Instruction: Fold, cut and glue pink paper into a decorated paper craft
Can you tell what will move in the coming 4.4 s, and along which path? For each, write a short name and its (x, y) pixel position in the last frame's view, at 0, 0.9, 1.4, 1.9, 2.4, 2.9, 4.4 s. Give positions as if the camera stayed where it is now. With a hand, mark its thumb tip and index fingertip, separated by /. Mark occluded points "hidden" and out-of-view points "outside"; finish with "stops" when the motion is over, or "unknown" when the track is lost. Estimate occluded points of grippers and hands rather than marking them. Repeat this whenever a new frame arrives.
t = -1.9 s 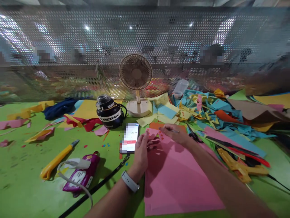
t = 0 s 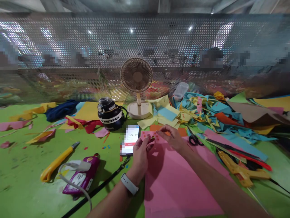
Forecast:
small pink paper cutout with orange dots: (151, 137) (153, 138) (167, 126) (204, 105) (164, 122) (172, 114) (169, 135)
left hand: (151, 135)/(149, 137) (156, 138)/(154, 138) (154, 138)/(152, 138) (154, 139)/(154, 139) (156, 139)/(156, 141) (153, 136)/(154, 136) (151, 135)/(156, 134)
right hand: (158, 132)/(160, 133) (162, 128)/(164, 132) (175, 125)/(178, 125) (206, 100)/(206, 104) (164, 127)/(169, 127) (183, 117)/(188, 120) (180, 138)/(188, 139)

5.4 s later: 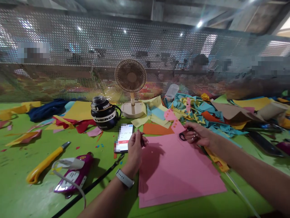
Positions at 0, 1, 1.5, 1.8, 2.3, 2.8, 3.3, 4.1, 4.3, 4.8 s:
small pink paper cutout with orange dots: (174, 121) (195, 111) (202, 93) (196, 96) (190, 93) stops
large pink paper sheet: (177, 167) (177, 167) (177, 167) (177, 167) (177, 167) (177, 167) (170, 170) (171, 169) (173, 173) (172, 169)
left hand: (140, 130)/(144, 135) (126, 125)/(120, 136) (168, 154)/(161, 163) (166, 149)/(161, 161) (163, 148)/(160, 163) (172, 178)/(164, 152) (160, 185)/(159, 158) (174, 215)/(169, 171) outside/(173, 173) (170, 214)/(168, 166)
right hand: (182, 128)/(192, 129) (202, 120)/(211, 121) (206, 100)/(212, 101) (196, 93)/(196, 95) (185, 160)/(178, 146) (176, 165)/(171, 147) (181, 152)/(180, 141) (188, 208)/(173, 167) (188, 213)/(177, 172) (183, 212)/(172, 176)

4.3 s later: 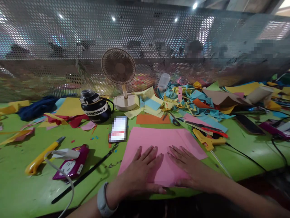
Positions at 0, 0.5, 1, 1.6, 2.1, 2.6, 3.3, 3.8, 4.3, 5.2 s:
large pink paper sheet: (162, 154) (161, 151) (162, 147) (164, 141) (165, 151) (158, 144) (161, 139) (172, 151) (165, 149) (164, 148)
left hand: (163, 193)/(163, 155) (160, 187)/(159, 150) (150, 164)/(160, 162) (139, 145)/(144, 146) (142, 157)/(151, 153) (147, 164)/(148, 164) (148, 145)/(142, 153) (154, 164)/(154, 160) unknown
right hand: (176, 185)/(167, 154) (172, 185)/(163, 158) (172, 158)/(162, 155) (190, 158)/(180, 150) (198, 156)/(184, 156) (186, 152)/(185, 159) (180, 146)/(182, 129) (193, 156)/(191, 158) (178, 143)/(177, 134) (172, 146)/(171, 136)

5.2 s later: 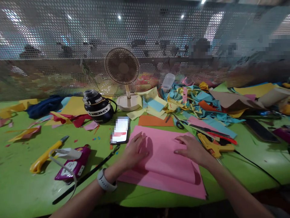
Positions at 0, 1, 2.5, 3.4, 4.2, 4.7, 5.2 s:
large pink paper sheet: (167, 153) (155, 141) (156, 144) (156, 144) (159, 144) (160, 146) (157, 143)
left hand: (147, 152)/(148, 136) (139, 129)/(140, 128) (141, 131)/(139, 129) (143, 132)/(140, 131) (141, 131)/(140, 132) (143, 134)/(139, 140) (140, 134)/(136, 139)
right hand: (175, 151)/(174, 140) (172, 131)/(170, 133) (176, 128)/(177, 137) (178, 127)/(183, 137) (176, 129)/(179, 137) (173, 130)/(182, 136) (170, 130)/(178, 133)

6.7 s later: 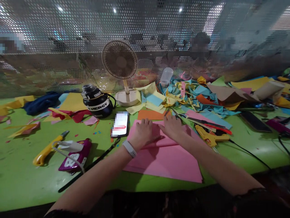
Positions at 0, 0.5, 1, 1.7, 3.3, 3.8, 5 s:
large pink paper sheet: (156, 134) (156, 134) (154, 135) (153, 135) (152, 135) (152, 136) (150, 132)
red and black utility knife: (214, 127) (214, 127) (214, 127) (214, 127) (214, 127) (214, 127) (204, 137)
left hand: (164, 136)/(151, 126) (164, 144)/(152, 129) unknown
right hand: (160, 124)/(164, 120) (161, 128)/(166, 125) (168, 130)/(169, 125) (149, 151)/(157, 149) (174, 152)/(182, 148) unknown

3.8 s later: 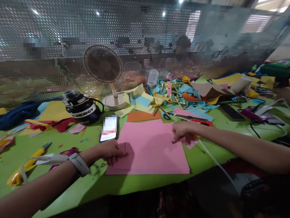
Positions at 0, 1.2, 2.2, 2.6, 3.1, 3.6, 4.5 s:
red and black utility knife: (198, 121) (189, 130) (177, 139) (177, 138) (177, 140) (176, 136) (172, 140)
left hand: (133, 154)/(116, 161) (150, 153)/(151, 135) (149, 153)/(150, 136) (149, 153)/(150, 136) (149, 152)/(150, 136) (156, 142)/(150, 131) (151, 120)/(147, 134)

